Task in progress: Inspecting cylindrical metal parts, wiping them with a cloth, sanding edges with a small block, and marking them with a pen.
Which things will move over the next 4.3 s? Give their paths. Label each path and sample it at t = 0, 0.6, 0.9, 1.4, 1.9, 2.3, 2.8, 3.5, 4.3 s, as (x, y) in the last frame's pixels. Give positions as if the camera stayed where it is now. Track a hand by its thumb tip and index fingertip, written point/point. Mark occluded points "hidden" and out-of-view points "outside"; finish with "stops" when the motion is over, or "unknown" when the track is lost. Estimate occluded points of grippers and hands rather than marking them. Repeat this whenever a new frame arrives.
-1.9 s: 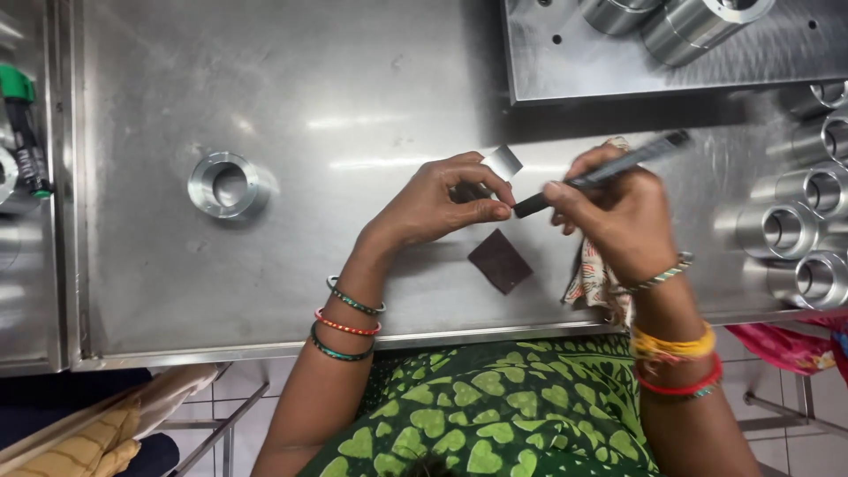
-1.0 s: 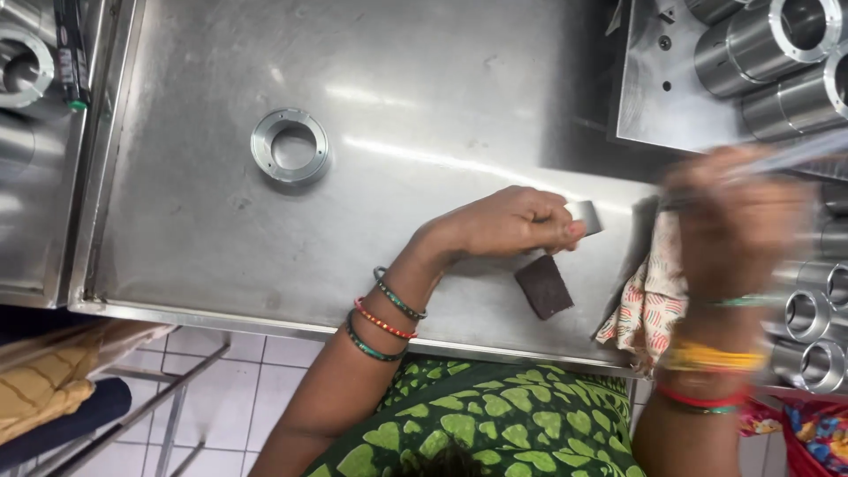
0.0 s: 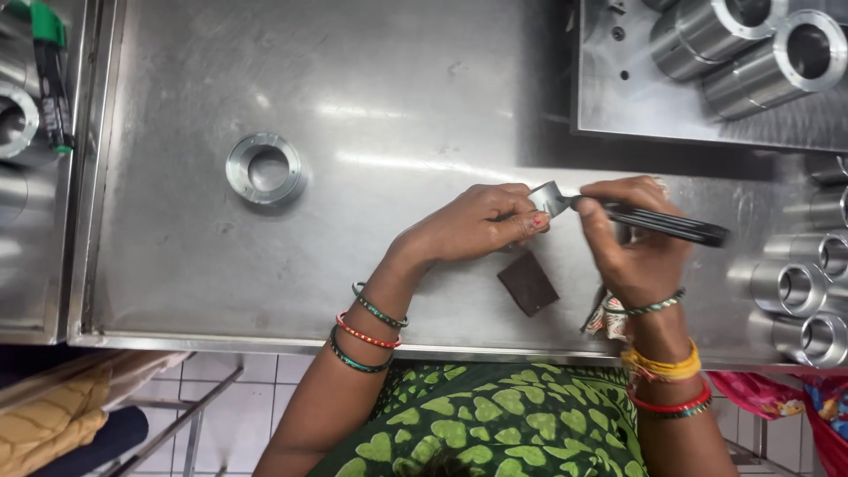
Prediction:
black marker pen: (649, 220) (609, 260) (614, 263) (651, 145) (758, 211) (683, 264) (664, 295) (655, 345) (653, 306)
patterned white cloth: (607, 307) (607, 307) (607, 307) (607, 307) (607, 307) (607, 307) (732, 293) (670, 318) (628, 341)
machined metal ring: (547, 200) (538, 227) (546, 210) (635, 78) (641, 107) stops
machined metal ring: (722, 13) (722, 13) (722, 13) (722, 13) (722, 13) (722, 13) (747, 8) (566, 315) (583, 295)
left hand: (547, 221)/(522, 241) (535, 184)/(523, 222) (507, 137)/(534, 166) (527, 155)/(536, 155) (512, 155)/(516, 164) (651, 114)/(680, 105) (794, 69)/(772, 42) (586, 352)/(590, 330) (595, 350)/(598, 322)
right hand: (582, 201)/(588, 201) (547, 260)/(573, 221) (557, 250)/(596, 210) (628, 114)/(662, 76) (742, 159)/(787, 149) (666, 244)/(703, 219) (678, 276)/(676, 250) (601, 311)/(636, 303) (592, 284)/(614, 265)

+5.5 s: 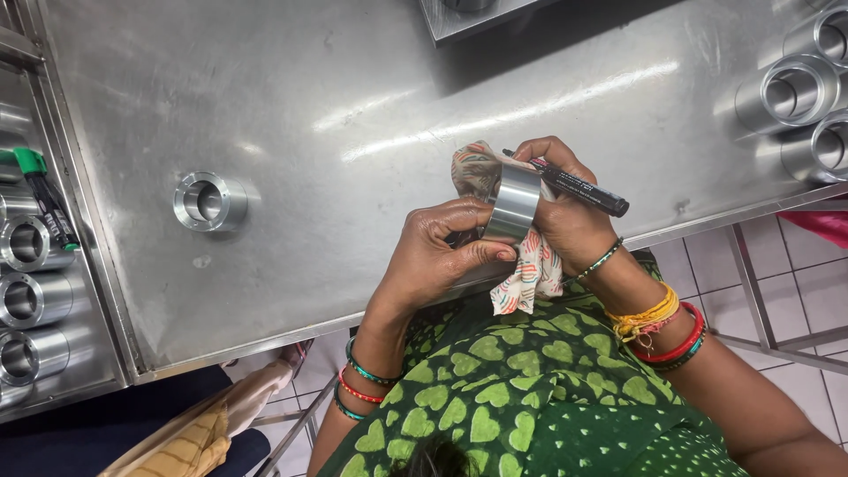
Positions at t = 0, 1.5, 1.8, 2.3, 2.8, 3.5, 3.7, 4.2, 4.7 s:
patterned white cloth: (514, 238) (520, 228) (521, 224) (520, 236) (509, 210) (513, 239) (507, 220) (511, 222) (509, 212)
left hand: (509, 257)/(512, 227) (492, 223)/(511, 208) (487, 232)/(510, 208) (514, 251)/(518, 226) (516, 258)/(519, 234) (512, 262)/(515, 231) stops
right hand: (504, 186)/(515, 162) (519, 178)/(535, 156) (527, 180)/(542, 156) (514, 189)/(527, 160) (524, 187)/(536, 161) (506, 190)/(519, 165) (518, 186)/(530, 166) stops

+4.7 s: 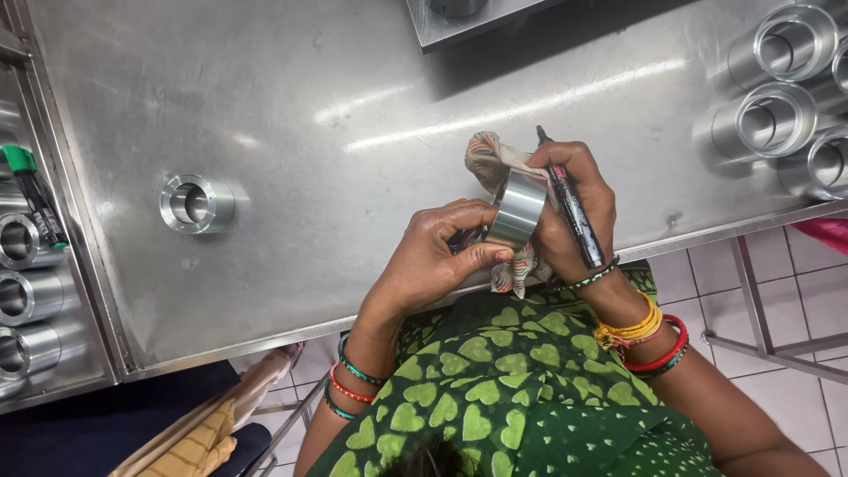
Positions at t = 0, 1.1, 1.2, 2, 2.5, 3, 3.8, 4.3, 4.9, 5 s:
black marker pen: (570, 201) (560, 215) (563, 214) (562, 211) (557, 208) (555, 207) (534, 278) (494, 262) (545, 201) (575, 188)
patterned white cloth: (507, 212) (495, 202) (497, 202) (490, 206) (486, 213) (485, 213) (437, 234) stops
machined metal ring: (517, 208) (483, 227) (485, 227) (476, 229) (464, 230) (460, 230) (380, 232) (384, 229) (384, 231) (370, 225)
left hand: (510, 259)/(511, 226) (496, 259)/(506, 232) (497, 260)/(506, 231) (498, 257)/(507, 231) (492, 241)/(507, 223) (475, 231)/(496, 215) (449, 238)/(441, 203) (454, 236)/(444, 194) (450, 240)/(446, 206) (439, 236)/(435, 200)
right hand: (517, 187)/(533, 165) (524, 210)/(535, 179) (522, 204)/(536, 176) (525, 195)/(538, 174) (515, 203)/(532, 173) (518, 193)/(528, 174) (470, 249)/(470, 207) (433, 239)/(451, 225) (475, 186)/(489, 172) (516, 168)/(526, 151)

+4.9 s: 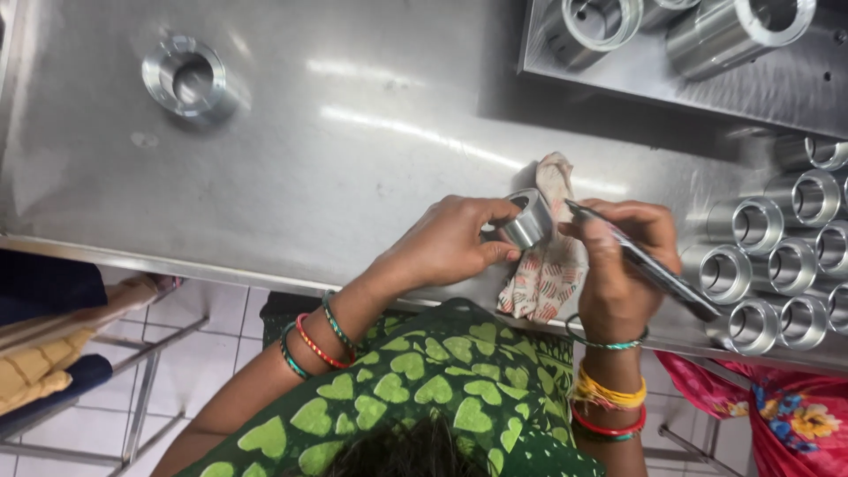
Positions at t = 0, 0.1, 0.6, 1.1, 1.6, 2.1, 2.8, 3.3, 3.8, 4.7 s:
black marker pen: (644, 261) (670, 263) (658, 287) (665, 292) (657, 300) (694, 106) (766, 38) (790, 92) (568, 264) (561, 277)
patterned white cloth: (549, 249) (549, 249) (549, 249) (549, 249) (549, 249) (549, 249) (549, 249) (549, 249) (544, 265) (541, 225)
machined metal ring: (526, 219) (528, 208) outside outside stops
machined metal ring: (659, 8) (659, 8) (659, 8) (659, 8) (659, 8) outside (679, 11) (641, 102) (556, 188) (530, 251)
machined metal ring: (762, 16) (762, 16) (762, 16) (762, 16) (762, 16) outside outside (804, 41) (810, 79) (810, 79)
left hand: (513, 254)/(519, 223) (508, 247)/(517, 213) (536, 36)/(576, 21) (540, 6)/outside (640, 12)/outside (593, 34)/(604, 10) (629, 79)/(611, 70) (587, 135)/(583, 129) (526, 211)/(535, 202) (495, 263)/(504, 249)
right hand: (586, 220)/(600, 214) (627, 223)/(638, 214) (616, 245)/(622, 240) (624, 251)/(631, 246) (618, 259)/(625, 254) (668, 80)/(722, 28) (753, 3)/outside (790, 73)/(804, 61) (556, 218)/(552, 213) (534, 240)/(549, 237)

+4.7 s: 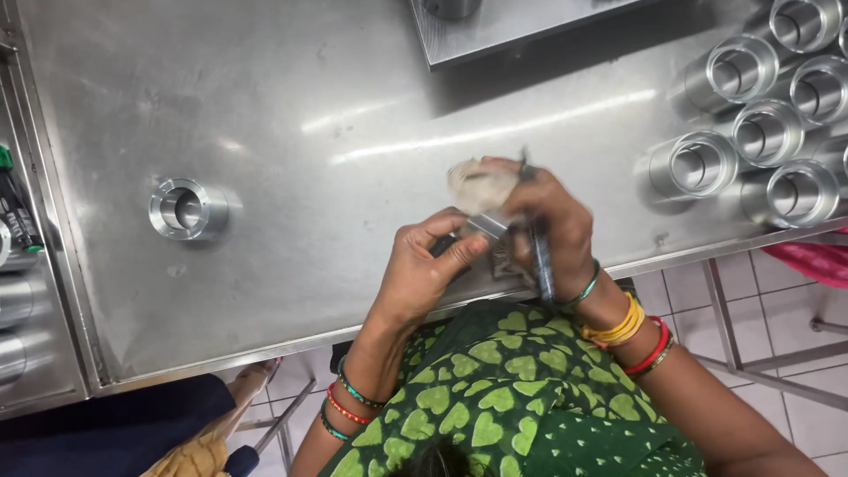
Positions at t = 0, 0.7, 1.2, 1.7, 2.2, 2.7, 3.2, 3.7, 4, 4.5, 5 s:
black marker pen: (538, 232) (564, 220) (556, 228) (573, 219) (572, 226) (569, 225) (572, 221) (601, 240) (545, 263) (650, 222) (574, 210)
patterned white cloth: (488, 199) (517, 224) (512, 206) (520, 253) (526, 223) (527, 225) (553, 232) (549, 266) (524, 258) (595, 206) (510, 245)
machined metal ring: (485, 228) (516, 220) (516, 229) (528, 225) (532, 227) (531, 230) (550, 80) outside outside stops
machined metal ring: outside outside outside outside outside outside outside outside outside (513, 172) (539, 213)
left hand: (483, 243)/(489, 224) (507, 268)/(509, 251) (513, 277)/(514, 253) (513, 281)/(515, 257) (522, 279)/(517, 253) (517, 279)/(517, 256) (508, 146)/(517, 121) (533, 33)/outside (569, 38)/(589, 1) (500, 198)/(490, 183) (506, 260)/(508, 235)
right hand: (500, 210)/(507, 202) (526, 213)/(540, 187) (534, 217)/(536, 194) (519, 212)/(533, 190) (534, 218)/(548, 193) (524, 217)/(544, 195) (540, 210)/(549, 191) (551, 225)/(571, 206) (508, 261)/(526, 224) (608, 186)/(634, 172) (508, 201)/(519, 180)

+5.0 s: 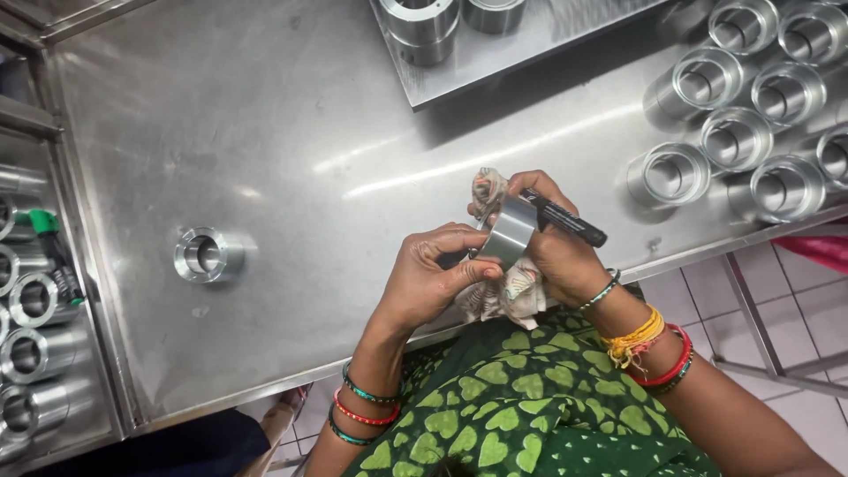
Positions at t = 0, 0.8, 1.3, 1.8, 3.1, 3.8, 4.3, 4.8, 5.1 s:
black marker pen: (562, 219) (542, 228) (546, 224) (542, 230) (549, 224) (569, 240) (532, 245) (512, 244) (580, 227)
machined metal ring: (509, 231) (487, 238) (493, 240) (493, 240) (495, 238) (491, 245) (483, 261) (479, 259) (480, 243)
left hand: (499, 274)/(500, 250) (492, 284)/(497, 254) (495, 287)/(498, 258) (493, 283)/(496, 258) (492, 287)/(496, 258) (488, 284)/(493, 256) (491, 287)/(499, 261) (487, 285)/(498, 259) (470, 271)/(484, 250)
right hand: (498, 217)/(507, 195) (511, 231)/(512, 197) (482, 238)/(500, 204) (486, 234)/(503, 202) (521, 242)/(516, 194) (524, 219)/(519, 197) (509, 243)/(500, 206) (505, 242)/(506, 205) (527, 203)/(541, 186)

